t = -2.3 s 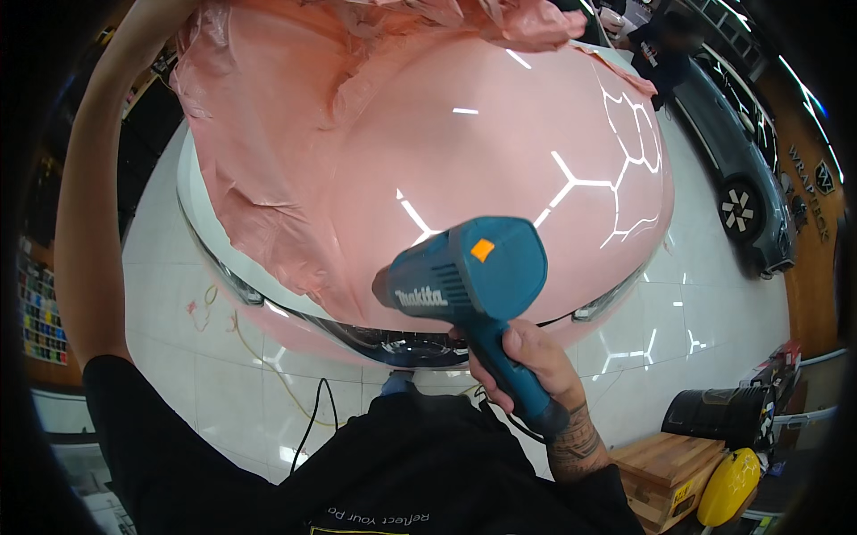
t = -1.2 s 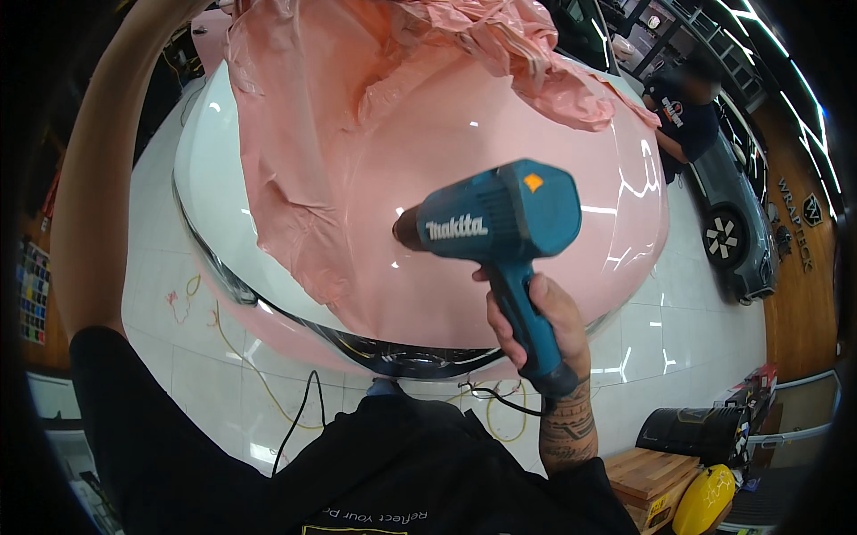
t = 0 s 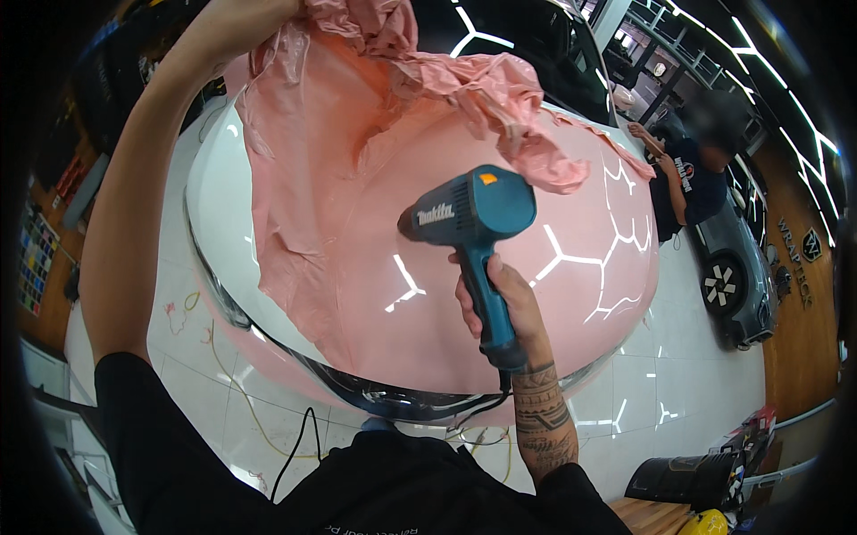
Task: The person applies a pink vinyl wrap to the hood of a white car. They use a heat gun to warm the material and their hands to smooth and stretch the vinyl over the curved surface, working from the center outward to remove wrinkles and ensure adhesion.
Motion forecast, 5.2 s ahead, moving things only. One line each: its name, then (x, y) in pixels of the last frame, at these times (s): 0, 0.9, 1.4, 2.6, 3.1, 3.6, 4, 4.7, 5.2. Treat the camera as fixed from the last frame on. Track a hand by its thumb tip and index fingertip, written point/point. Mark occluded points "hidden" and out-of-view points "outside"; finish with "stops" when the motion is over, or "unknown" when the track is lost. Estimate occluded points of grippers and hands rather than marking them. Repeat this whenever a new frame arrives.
teal Makita heat gun: (471, 218) (540, 336) (516, 433) (475, 289) (521, 412) (561, 338) (635, 463) (578, 466) (566, 441)
pink vinyl wrap sheet: (375, 167) (373, 182) (355, 192) hidden (366, 184) (382, 152) (538, 207) (563, 164) (437, 235)
right hand: (500, 249)/(452, 261) (568, 374)/(514, 368) (538, 464)/(502, 460) (508, 323)/(460, 331) (543, 443)/(510, 445) (558, 398)/(529, 368) (611, 484)/(609, 469) (573, 466)/(571, 467) (571, 468)/(569, 469)

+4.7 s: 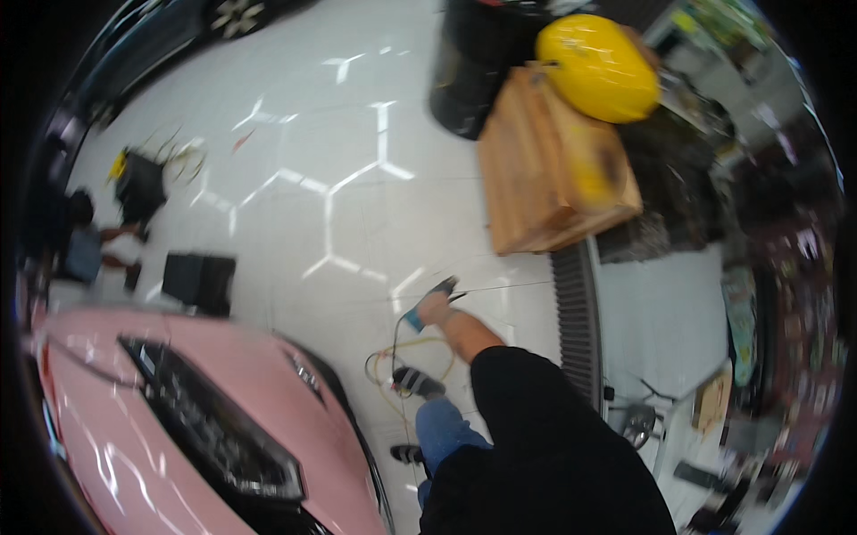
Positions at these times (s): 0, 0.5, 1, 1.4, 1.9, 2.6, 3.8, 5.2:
teal Makita heat gun: (428, 302) (390, 298) (416, 347) stops
pink vinyl wrap sheet: (100, 468) outside outside outside outside outside outside outside
right hand: (427, 316)/(428, 313) (433, 293)/(435, 292) (402, 389)/(407, 388) outside outside outside outside outside

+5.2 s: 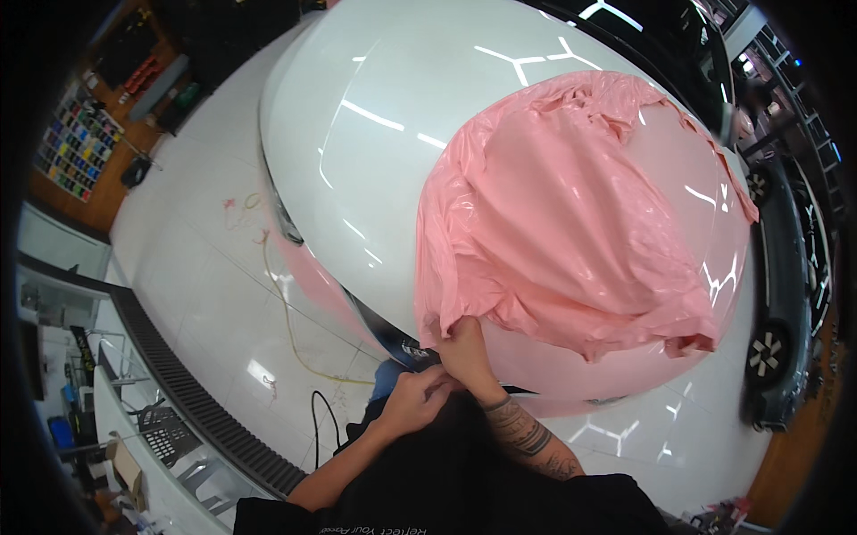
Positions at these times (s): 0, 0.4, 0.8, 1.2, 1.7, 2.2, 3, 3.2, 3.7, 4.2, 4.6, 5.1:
pink vinyl wrap sheet: (562, 221) (567, 229) (572, 246) (579, 263) (585, 269) (570, 226) (578, 229) (593, 230) (574, 239) (559, 245) (552, 229) (546, 226)
left hand: (445, 383)/(449, 375) (421, 357)/(438, 363) (353, 266)/(371, 257) (412, 310)/(416, 264) (421, 301)/(419, 260) (452, 344)/(436, 293) (464, 358)/(467, 347) (461, 357)/(466, 357) (454, 348)/(447, 351) (438, 368)/(432, 363) (394, 186)/(397, 161) (410, 162)/(400, 134)
right hand: (427, 321)/(438, 331) (452, 314)/(458, 319) (441, 290)/(439, 290) (452, 288)/(447, 282) (458, 287)/(452, 286) (471, 304)/(465, 297) (485, 304)/(479, 297) (483, 301)/(474, 285) (475, 316)/(470, 299) (451, 363)/(460, 337) (445, 277)/(417, 270) (476, 311)/(476, 307)

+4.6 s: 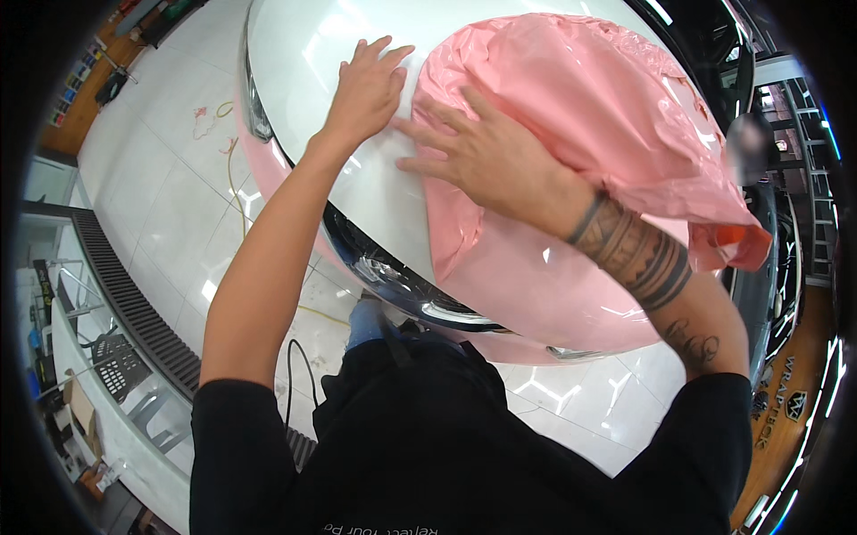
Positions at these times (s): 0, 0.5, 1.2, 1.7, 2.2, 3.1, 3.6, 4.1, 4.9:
pink vinyl wrap sheet: (576, 140) (571, 135) (589, 157) (589, 149) (593, 131) (586, 145) (573, 116) (572, 90) (583, 95)
left hand: (399, 70)/(408, 47) (419, 53)/(415, 26) (412, 52)/(407, 28) (416, 54)/(416, 29) (414, 57)/(415, 32) (423, 54)/(421, 29) (428, 27)/(422, 6) (437, 14)/outside (454, 14)/outside
right hand: (444, 169)/(412, 156) (473, 214)/(475, 208) (516, 237)/(516, 231) (542, 260)/(514, 235) (501, 54)/(520, 62) (560, 69)/(594, 67) (499, 50)/(507, 48) (494, 57)/(482, 5) (475, 29)/(499, 56)

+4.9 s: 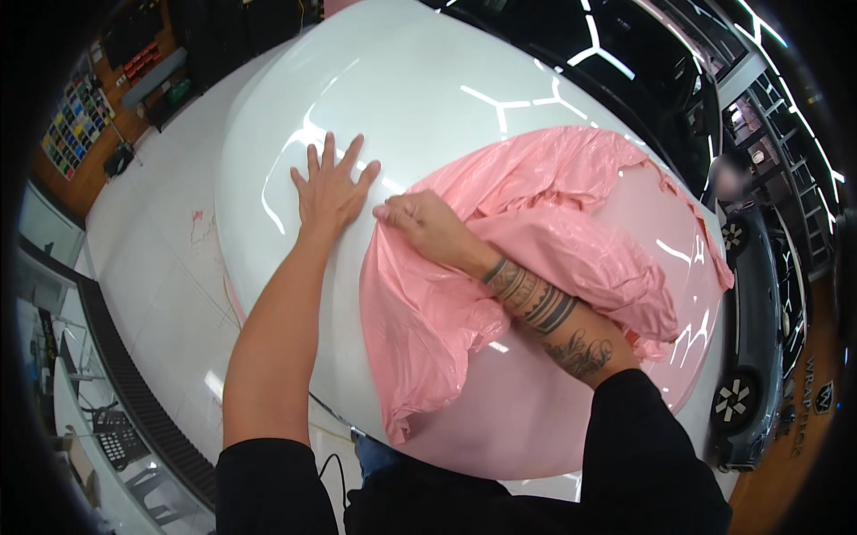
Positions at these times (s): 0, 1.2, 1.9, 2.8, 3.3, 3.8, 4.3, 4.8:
pink vinyl wrap sheet: (502, 254) (540, 316) (549, 307) (528, 252) (532, 249) (525, 253) (533, 278) (546, 293)
left hand: (376, 168)/(354, 139) (357, 164)/(340, 136) (375, 362)/(382, 311) (459, 130)/(451, 110) (463, 133)/(462, 110) unknown
right hand: (376, 209)/(410, 227) (526, 297)/(540, 338) (505, 330)/(518, 323) (535, 144)/(531, 143) (516, 152)/(499, 135) (515, 150)/(507, 150) (559, 187)/(558, 193) (587, 213)/(582, 214)

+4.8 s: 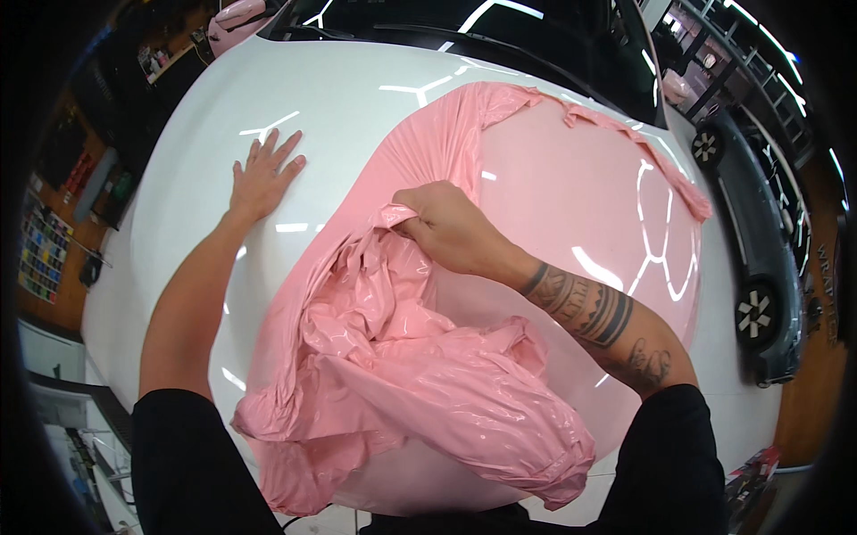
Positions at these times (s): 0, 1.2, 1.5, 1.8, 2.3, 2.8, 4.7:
pink vinyl wrap sheet: (402, 328) (404, 293) (403, 292) (409, 287) (434, 276) (449, 273) (449, 273)
right hand: (400, 222)/(400, 223) (384, 119)/(374, 109) (393, 127)/(397, 126) (416, 131)/(411, 134) (452, 149)/(449, 147) (672, 273)/(687, 244) (507, 501)/(506, 502)

